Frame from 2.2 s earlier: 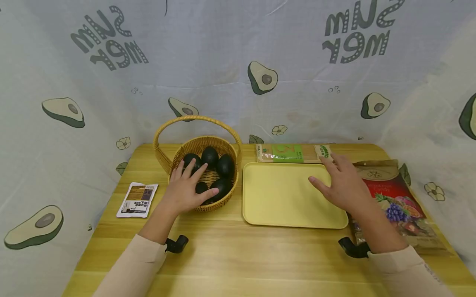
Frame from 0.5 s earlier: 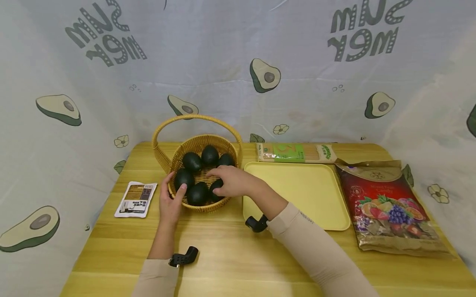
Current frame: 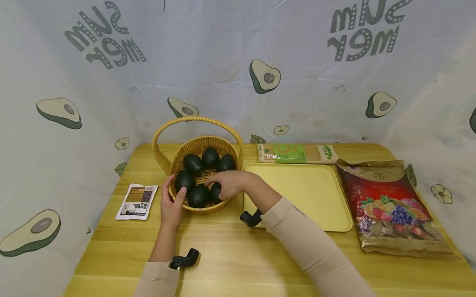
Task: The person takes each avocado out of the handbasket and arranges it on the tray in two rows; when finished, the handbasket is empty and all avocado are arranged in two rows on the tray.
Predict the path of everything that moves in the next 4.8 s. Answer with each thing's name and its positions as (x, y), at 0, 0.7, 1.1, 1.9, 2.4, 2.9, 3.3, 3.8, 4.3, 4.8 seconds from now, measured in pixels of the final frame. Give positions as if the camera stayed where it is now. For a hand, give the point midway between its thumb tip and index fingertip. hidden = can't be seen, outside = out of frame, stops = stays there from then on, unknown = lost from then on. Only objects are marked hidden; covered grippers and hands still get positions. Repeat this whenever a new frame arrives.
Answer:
dark green avocado: (216, 192) (216, 192) (215, 190) (217, 185) (244, 186) (261, 175) (257, 170) (253, 169) stops
right hand: (221, 192) (218, 195) (216, 192) (221, 184) (254, 175) (269, 170) (264, 164) (261, 163) (262, 163) (264, 160)

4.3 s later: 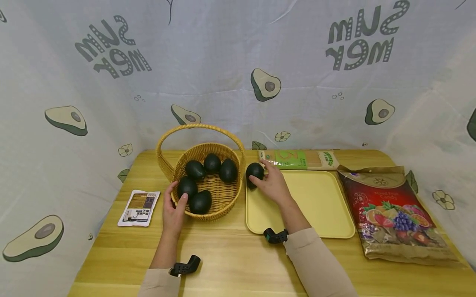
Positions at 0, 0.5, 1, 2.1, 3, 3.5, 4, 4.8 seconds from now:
dark green avocado: (200, 202) (200, 202) (200, 202) (200, 202) (207, 191) (223, 188) (241, 182) (279, 170)
right hand: (264, 168) (265, 165) (241, 177) (206, 206) (211, 191) (228, 190) (249, 180) (288, 164)

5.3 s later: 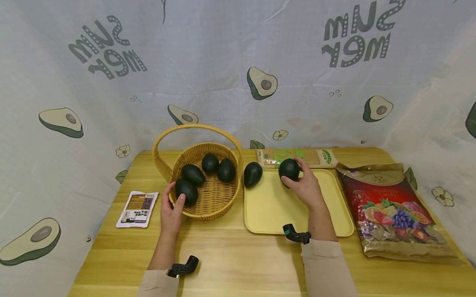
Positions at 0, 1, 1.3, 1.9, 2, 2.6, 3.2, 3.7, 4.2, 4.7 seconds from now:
right hand: (299, 168) (300, 170) (299, 170) (302, 170) (300, 171) (299, 169) (288, 161) (250, 175) (217, 186) (198, 186)

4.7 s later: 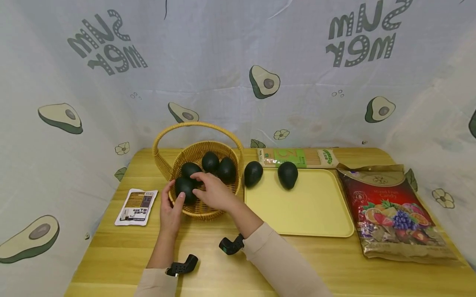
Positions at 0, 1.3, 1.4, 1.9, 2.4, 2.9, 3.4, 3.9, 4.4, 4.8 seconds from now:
dark green avocado: (186, 191) (191, 182) (193, 181) (204, 174) (217, 175) (236, 173) (277, 165) (313, 165) (324, 175) (323, 176)
right hand: (198, 185) (198, 182) (200, 181) (214, 175) (229, 177) (250, 176) (290, 167) (327, 165) (337, 175) (336, 177)

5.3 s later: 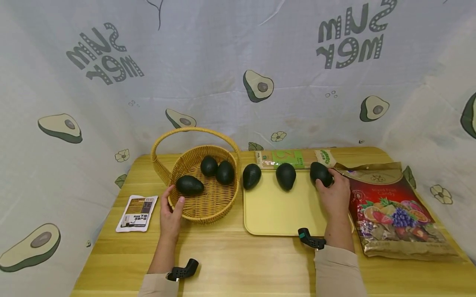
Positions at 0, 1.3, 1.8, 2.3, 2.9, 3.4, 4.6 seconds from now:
right hand: (334, 176) (340, 168) (312, 161) (256, 177) (213, 189) (197, 187) (195, 188)

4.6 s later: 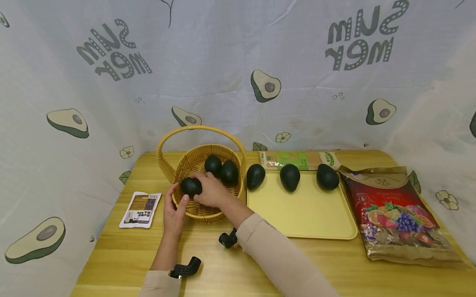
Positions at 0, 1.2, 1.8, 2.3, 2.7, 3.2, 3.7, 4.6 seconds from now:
dark green avocado: (191, 186) (200, 174) (219, 182) (233, 187) (248, 191) (259, 196) (259, 208) (257, 213)
right hand: (199, 187) (207, 174) (226, 182) (241, 186) (254, 189) (264, 191) (264, 203) (264, 209)

